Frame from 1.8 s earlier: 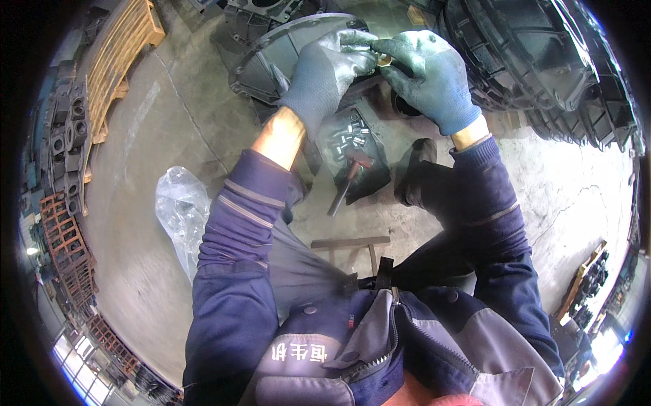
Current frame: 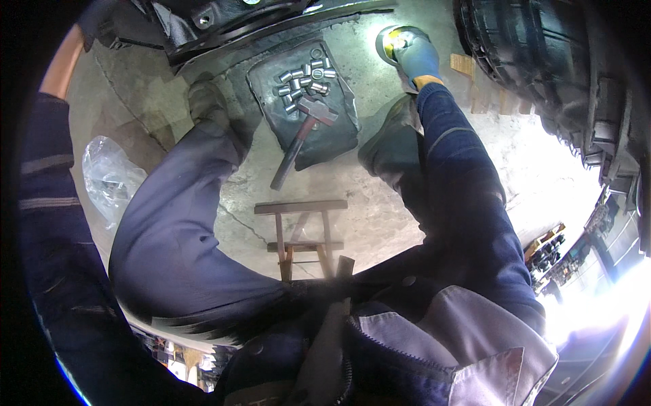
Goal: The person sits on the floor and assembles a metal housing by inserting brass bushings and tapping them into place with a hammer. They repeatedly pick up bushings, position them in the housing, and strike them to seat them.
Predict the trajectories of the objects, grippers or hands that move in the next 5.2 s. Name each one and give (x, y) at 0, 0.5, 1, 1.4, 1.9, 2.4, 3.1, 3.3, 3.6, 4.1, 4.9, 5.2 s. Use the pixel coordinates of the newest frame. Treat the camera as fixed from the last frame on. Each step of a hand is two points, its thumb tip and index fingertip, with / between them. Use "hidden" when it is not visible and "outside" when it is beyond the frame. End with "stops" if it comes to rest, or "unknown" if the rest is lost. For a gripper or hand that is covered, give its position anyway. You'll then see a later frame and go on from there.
dark metal bell housing: (239, 20) outside outside outside outside outside outside outside outside outside outside outside
brass bushing: (395, 41) outside outside outside outside outside stops
red-headed hammer: (302, 135) (302, 135) (302, 135) (302, 135) (302, 135) (302, 135) (302, 135) (303, 131) (307, 136) (411, 94) hidden (360, 81)
right hand: (396, 41)/(402, 36) outside outside outside outside outside (312, 132)/(320, 133) (298, 138)/(292, 142) (297, 144)/(289, 144) (373, 139)/(370, 138) (411, 4)/(434, 23) (354, 115)/(351, 118)

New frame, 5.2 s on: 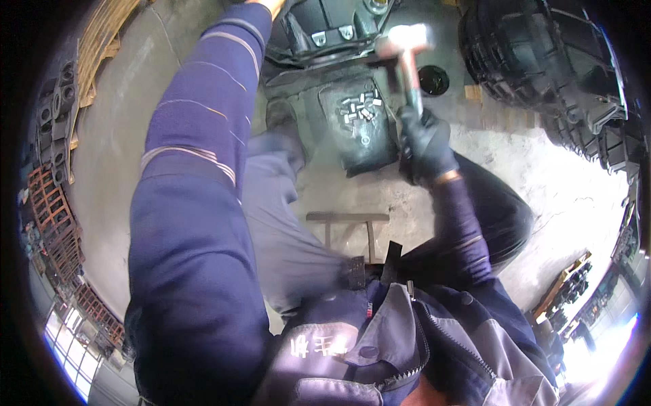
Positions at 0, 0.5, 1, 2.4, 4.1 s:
dark metal bell housing: (328, 22) (314, 36) (337, 10) stops
red-headed hammer: (409, 73) (367, 146) (365, 146) (365, 146) (386, 129)
steel bushing driver: hidden hidden hidden (409, 10) outside
right hand: (403, 109)/(399, 118) (375, 149)/(381, 153) (359, 109)/(362, 102) (403, 15)/(411, 11) (378, 148)/(379, 148)

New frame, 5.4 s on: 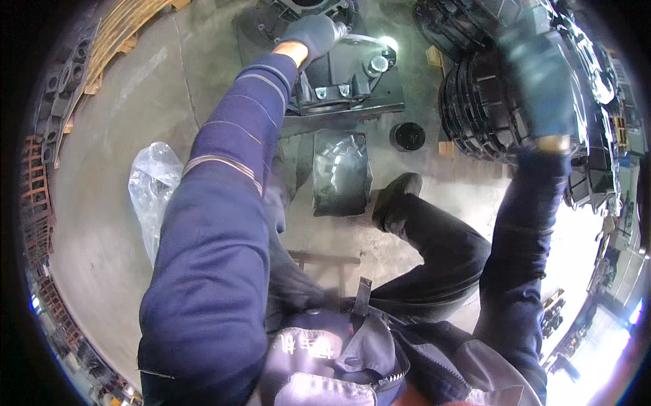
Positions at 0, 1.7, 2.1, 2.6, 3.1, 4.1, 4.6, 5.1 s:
red-headed hammer: (531, 36) (558, 26) (494, 20) (443, 33) (420, 55) (417, 88) (355, 185) (329, 184)
right hand: (506, 49)/(505, 44) (496, 36)/(506, 37) (487, 59)/(496, 58) (468, 85)/(471, 82) (442, 97)/(451, 95) (423, 127)/(433, 129) (353, 204)/(360, 206) (383, 92)/(395, 79)

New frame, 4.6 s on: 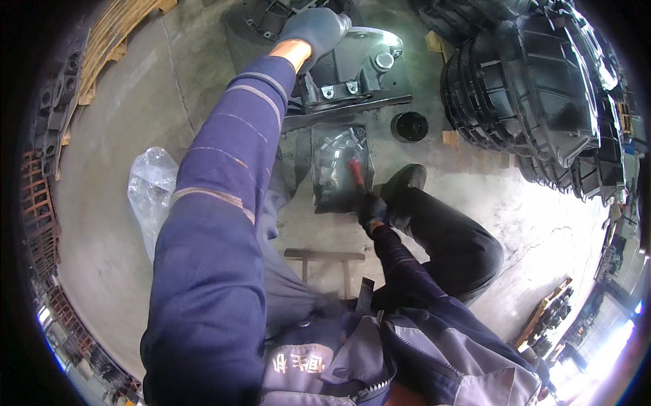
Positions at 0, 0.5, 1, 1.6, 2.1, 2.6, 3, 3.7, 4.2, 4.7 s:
dark metal bell housing: (345, 67) (345, 69) (344, 67) (347, 82) (354, 76) (461, 123) (630, 192) hidden hidden hidden
brass bushing: hidden hidden (380, 63) (377, 80) hidden hidden hidden hidden hidden hidden
red-headed hammer: (358, 179) (331, 180) (331, 180) (331, 180) hidden hidden hidden hidden hidden hidden
steel bushing driver: (384, 61) (384, 61) (381, 151) hidden hidden hidden hidden hidden hidden hidden
left hand: (345, 20)/(330, 24) (342, 19)/(328, 24) (343, 19)/(326, 26) (346, 61)/(325, 55) (341, 68)/(326, 65) (514, 128)/(486, 100) unknown
right hand: (357, 198)/(364, 200) (383, 81)/(395, 68) (374, 143)/(381, 139) (348, 125)/(346, 118) (367, 106)/(367, 102) (452, 194)/(441, 184) (604, 251)/(578, 222) unknown

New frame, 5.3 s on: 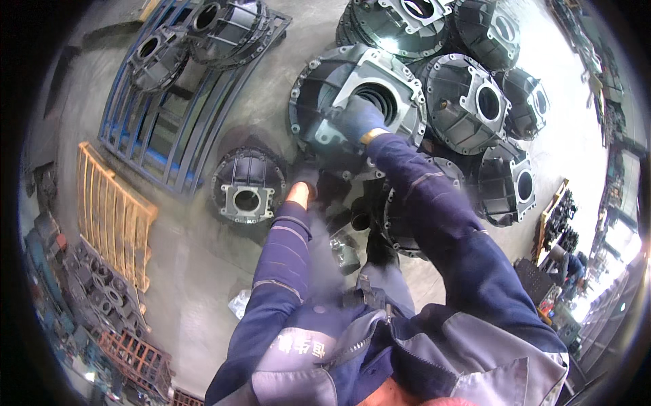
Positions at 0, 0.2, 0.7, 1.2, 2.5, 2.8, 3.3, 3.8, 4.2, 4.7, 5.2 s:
dark metal bell housing: (356, 107) (362, 111) (355, 114) (362, 113) (357, 111) (359, 115) (362, 115) (367, 118) (364, 121) (361, 113) (369, 109)
left hand: (319, 163)/(313, 156) (287, 137)/(293, 136) (284, 115)/(300, 111) (292, 109)/(301, 112) (295, 103)/(290, 117) (299, 120)/(295, 127) (292, 126)/(291, 131) (308, 148)/(322, 148) (314, 169)/(308, 158) (309, 151)/(305, 146) (337, 132)/(325, 115)
right hand: (329, 113)/(349, 113) (334, 115)/(352, 114) (338, 119)/(355, 118) (347, 119)/(363, 117) (368, 96)/(375, 109) (355, 114)/(367, 120) (349, 114)/(364, 120) (363, 115)/(378, 116) (357, 111)/(372, 117) (353, 107)/(367, 113) (358, 111)/(371, 111)

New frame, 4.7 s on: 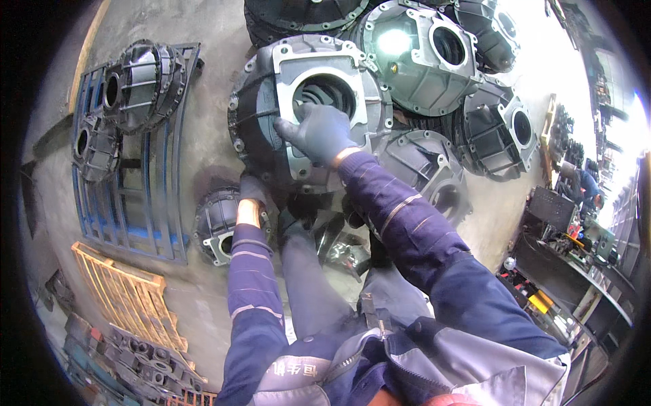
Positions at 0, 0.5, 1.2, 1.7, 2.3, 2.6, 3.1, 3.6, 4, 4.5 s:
dark metal bell housing: (309, 110) (310, 107) (303, 91) stops
dark metal bell housing: (220, 224) (220, 224) (220, 224) (220, 224) (220, 224) (231, 235) (269, 266) (335, 287) (331, 266) (314, 265)
left hand: (271, 173)/(266, 168) (274, 159)/(253, 146) (337, 350)/(330, 352) (331, 355)/(330, 358) (288, 291)/(288, 293) (271, 295)/(269, 295) (258, 288)/(261, 282) (337, 310)/(330, 309) (330, 287)/(322, 287) (307, 281)/(301, 281)
right hand: (277, 124)/(302, 118) (287, 125)/(305, 114) (425, 236)/(422, 224) (349, 283)/(346, 274) (228, 233)/(228, 230) (220, 224)/(224, 221) (278, 239)/(273, 239) (346, 271)/(340, 261) (346, 266)/(344, 253) (331, 252)/(323, 250)

